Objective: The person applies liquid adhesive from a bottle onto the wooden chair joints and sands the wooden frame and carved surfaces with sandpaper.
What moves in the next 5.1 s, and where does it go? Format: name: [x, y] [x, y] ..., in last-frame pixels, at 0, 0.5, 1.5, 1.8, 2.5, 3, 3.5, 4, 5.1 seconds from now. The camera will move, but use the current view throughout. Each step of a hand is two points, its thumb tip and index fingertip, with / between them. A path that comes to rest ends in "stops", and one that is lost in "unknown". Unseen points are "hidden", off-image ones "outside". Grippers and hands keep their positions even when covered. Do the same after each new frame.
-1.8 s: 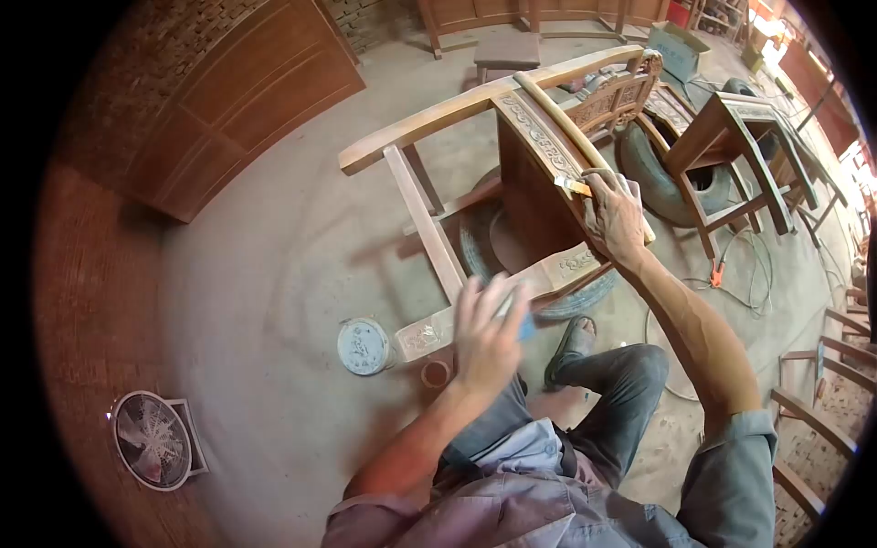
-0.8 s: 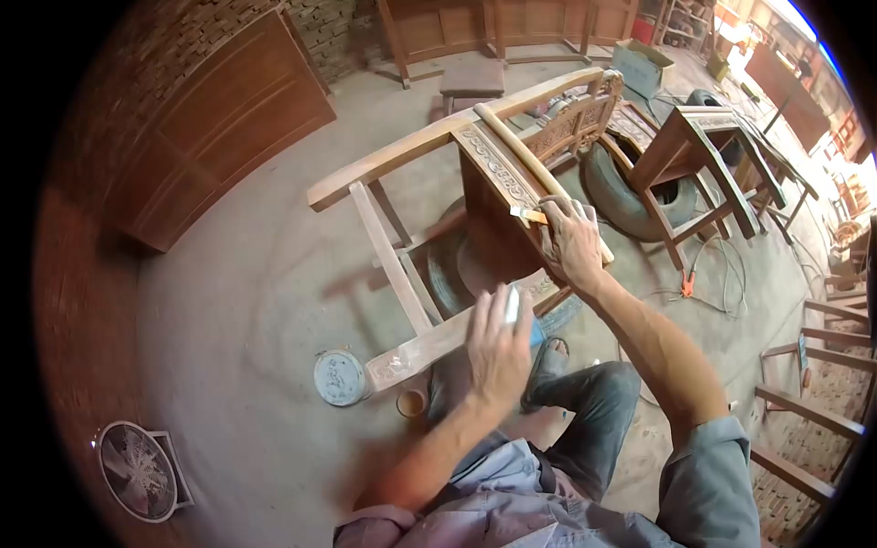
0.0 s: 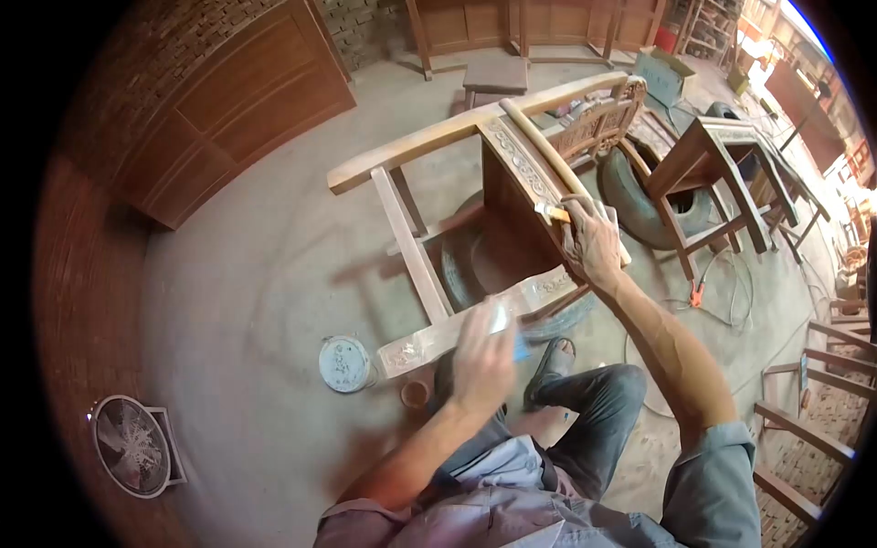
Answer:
blue-backed folded sandpaper: [511, 333] [426, 376] [389, 306] stops
orange-handled scraper knife: [555, 212] [557, 212] [487, 322] [481, 322] [478, 326] [486, 321] [455, 332] [470, 323] [472, 326]
left hand: [505, 342]/[505, 308] [434, 378]/[428, 344] [391, 303]/[391, 303] stops
right hand: [563, 221]/[566, 209] [568, 220]/[564, 203] [495, 348]/[461, 328] [504, 339]/[456, 326] [506, 338]/[457, 331] [516, 337]/[465, 328] [490, 343]/[432, 339] [492, 333]/[441, 332] [502, 340]/[447, 334]

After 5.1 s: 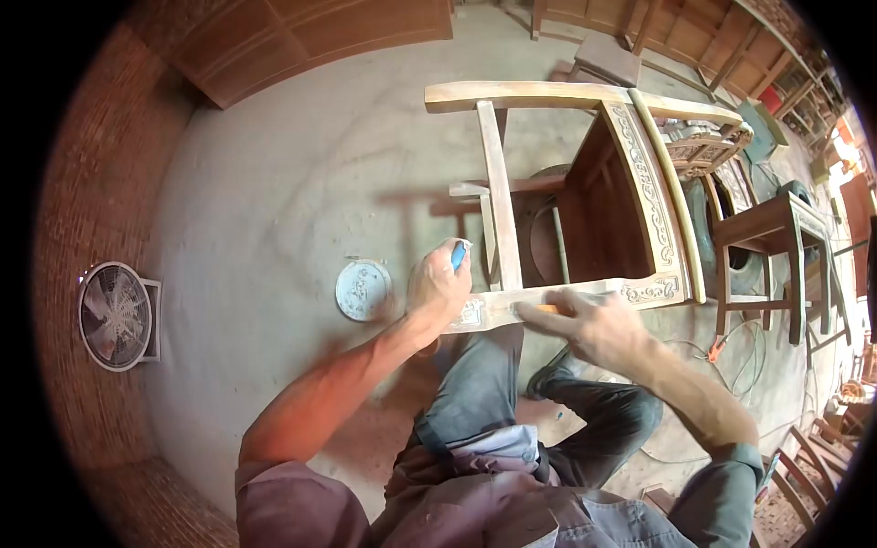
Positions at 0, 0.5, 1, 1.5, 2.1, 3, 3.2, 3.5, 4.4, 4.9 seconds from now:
blue-backed folded sandpaper: [458, 255] [458, 255] [460, 254] [459, 256] [459, 253] [448, 268] [465, 334] [493, 340] [503, 344] [508, 339]
orange-handled scraper knife: [547, 308] [552, 305] [542, 306] [545, 303] [527, 308] [713, 241] [712, 222] [712, 227] [706, 239] hidden
left hand: [466, 246]/[459, 252] [466, 248]/[461, 249] [467, 247]/[461, 248] [466, 249]/[460, 251] [465, 245]/[460, 245] [453, 268]/[443, 224] [455, 330]/[477, 296] [471, 345]/[511, 315] [491, 350]/[512, 313] [483, 346]/[505, 316]
right hand: [569, 333]/[521, 308] [575, 325]/[531, 305] [564, 324]/[515, 304] [570, 333]/[521, 304] [556, 330]/[506, 306] [714, 235]/[714, 241] [716, 232]/[713, 239] [713, 234]/[710, 245] [713, 232]/[704, 248] [712, 234]/[701, 250]

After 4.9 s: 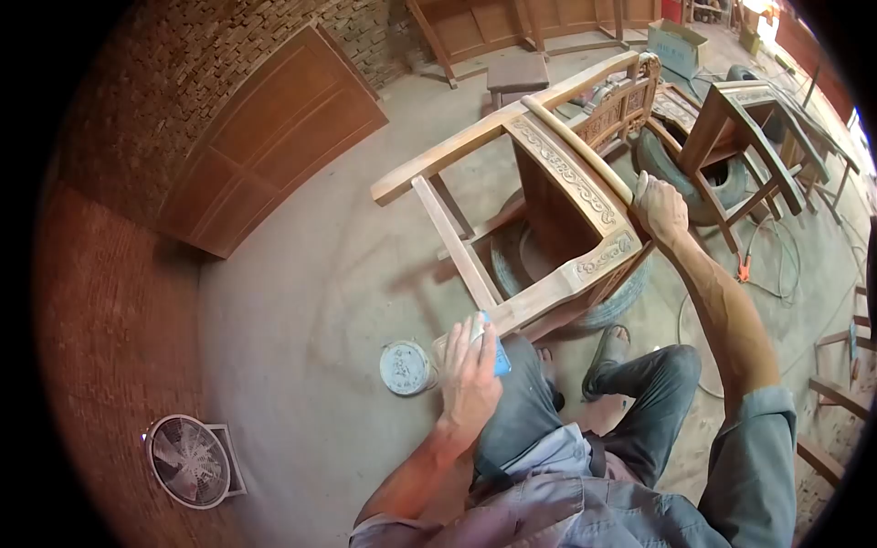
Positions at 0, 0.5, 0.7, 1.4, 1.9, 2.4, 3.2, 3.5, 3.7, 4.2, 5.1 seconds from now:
blue-backed folded sandpaper: [495, 349] [514, 338] [491, 351] [482, 360] [515, 337] [518, 341] [581, 302] [620, 289] [643, 276] [574, 319] [596, 287]
left hand: [479, 363]/[482, 332] [501, 349]/[504, 311] [479, 361]/[483, 324] [475, 363]/[473, 331] [504, 346]/[506, 312] [501, 357]/[506, 314] [578, 316]/[598, 281] [611, 301]/[628, 264] [627, 286]/[645, 255] [568, 319]/[581, 284] [586, 300]/[595, 262]

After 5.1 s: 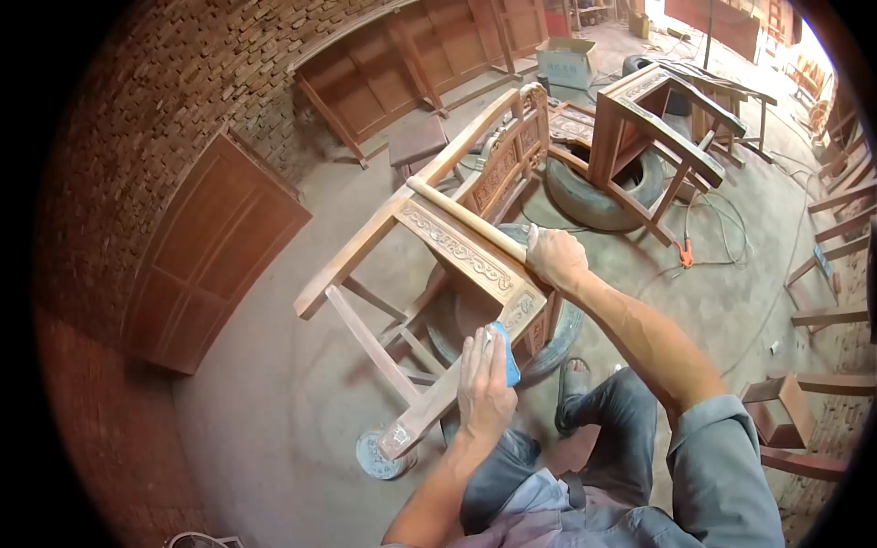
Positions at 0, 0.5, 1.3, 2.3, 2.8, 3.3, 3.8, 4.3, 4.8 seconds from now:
blue-backed folded sandpaper: [506, 356] [513, 341] [480, 397] [546, 464] [551, 465] [538, 448] [572, 346] [548, 305] [549, 292]
orange-handled scraper knife: hidden hidden [520, 230] [508, 467] [512, 463] [498, 416] [374, 322] [367, 323] [367, 320]
left hand: [499, 370]/[497, 334] [503, 357]/[496, 322] [504, 404]/[464, 377] [532, 463]/[523, 452] [529, 455]/[527, 457] [517, 424]/[522, 439] [380, 329]/[348, 311] [372, 329]/[341, 313] [373, 329]/[343, 314]
right hand: [529, 226]/[540, 248] [531, 227]/[544, 251] [537, 236]/[537, 227] [546, 445]/[558, 444] [549, 440]/[535, 429] [546, 469]/[526, 415] [574, 347]/[551, 317] [554, 313]/[525, 293] [548, 300]/[520, 294]

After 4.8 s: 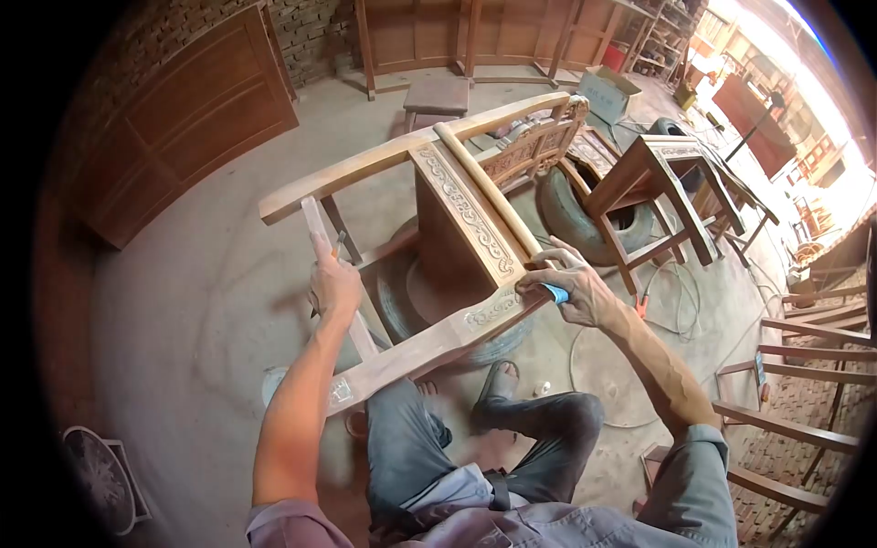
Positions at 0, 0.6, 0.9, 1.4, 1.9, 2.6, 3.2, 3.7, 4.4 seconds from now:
blue-backed folded sandpaper: [554, 292] [552, 310] [552, 312] [550, 311] [540, 307] [533, 326] [519, 330] [512, 342] [499, 340]
right hand: [549, 300]/[525, 283] [543, 320]/[520, 304] [551, 315]/[519, 302] [546, 312]/[519, 295] [541, 314]/[509, 298] [529, 323]/[504, 304] [513, 339]/[490, 314] [509, 346]/[480, 320] [502, 344]/[482, 300]

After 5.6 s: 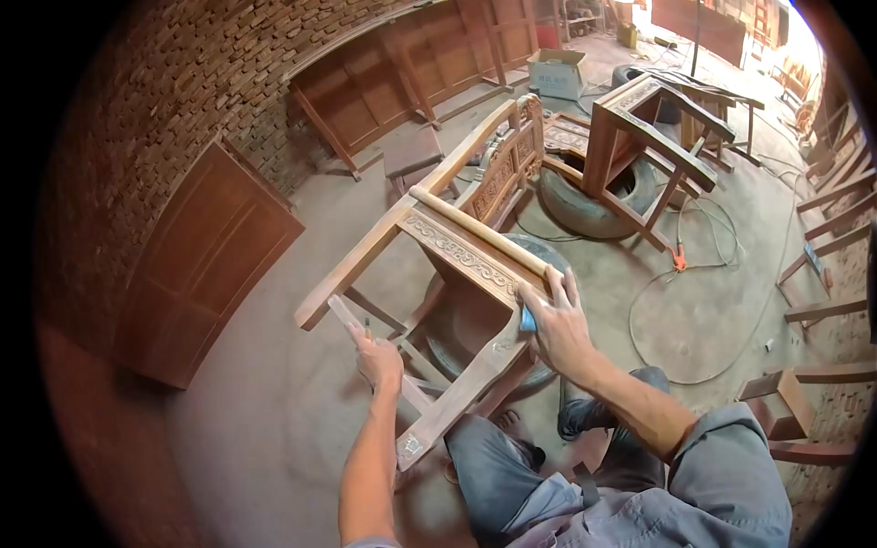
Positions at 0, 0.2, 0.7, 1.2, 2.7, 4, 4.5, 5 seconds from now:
blue-backed folded sandpaper: [528, 316] [538, 323] [520, 289] [581, 339] [513, 296] [525, 321] [524, 318] [515, 313]
right hand: [537, 321]/[525, 282] [541, 326]/[530, 288] [528, 299]/[522, 265] [580, 350]/[570, 303] [519, 302]/[509, 262] [528, 327]/[510, 292] [525, 323]/[507, 294] [517, 317]/[500, 288]

